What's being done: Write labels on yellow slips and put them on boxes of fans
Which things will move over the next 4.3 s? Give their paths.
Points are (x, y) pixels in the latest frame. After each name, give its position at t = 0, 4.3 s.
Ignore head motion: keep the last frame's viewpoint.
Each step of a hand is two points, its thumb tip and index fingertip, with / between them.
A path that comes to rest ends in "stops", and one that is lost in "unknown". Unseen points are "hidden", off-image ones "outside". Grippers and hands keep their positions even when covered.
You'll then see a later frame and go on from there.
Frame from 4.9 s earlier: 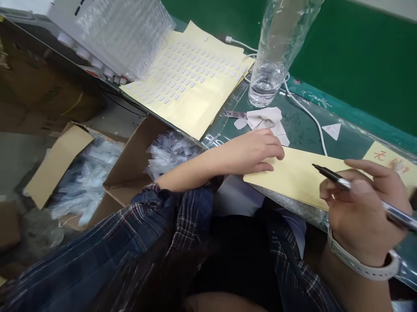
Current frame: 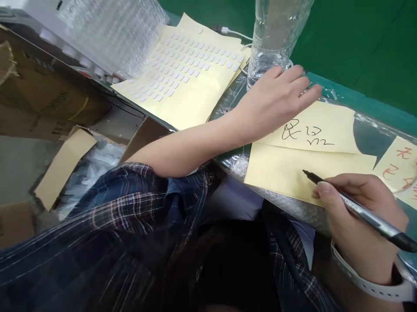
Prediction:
black marker pen: (362, 212) (353, 213)
yellow paper slip: (306, 128) (317, 147)
yellow paper slip: (306, 173) (314, 118)
left hand: (303, 92)/(312, 91) (266, 133)/(277, 117)
right hand: (315, 180)/(328, 182) (317, 189)/(318, 182)

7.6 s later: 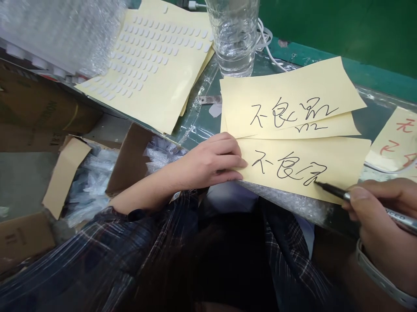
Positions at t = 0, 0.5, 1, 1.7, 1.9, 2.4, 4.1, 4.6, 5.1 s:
black marker pen: hidden hidden (365, 206) (319, 195) (326, 195) hidden hidden hidden (377, 225)
yellow paper slip: (300, 167) (302, 169) (297, 76) (285, 100) (285, 100) (285, 100) (285, 100) (285, 100) hidden
yellow paper slip: hidden hidden (297, 162) (297, 162) (297, 162) (297, 162) (297, 162) (305, 172) (293, 96)
left hand: (244, 176)/(245, 170) (253, 185)/(255, 173) (238, 107)/(243, 89) (248, 180)/(245, 169) (248, 179)/(244, 169) (248, 178)/(245, 168) (247, 178)/(246, 167) (258, 189)/(256, 173) (244, 128)/(244, 121)

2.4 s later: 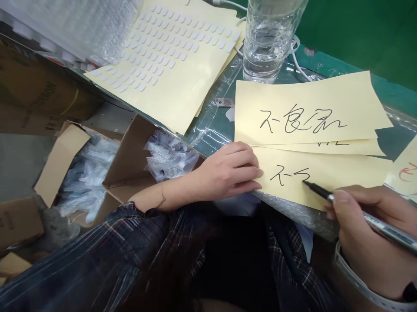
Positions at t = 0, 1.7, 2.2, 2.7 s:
yellow paper slip: (316, 178) (316, 178) (327, 189) (317, 108)
left hand: (262, 187)/(260, 177) (261, 187)/(261, 176) (278, 203)/(275, 186) (263, 136)/(263, 129)

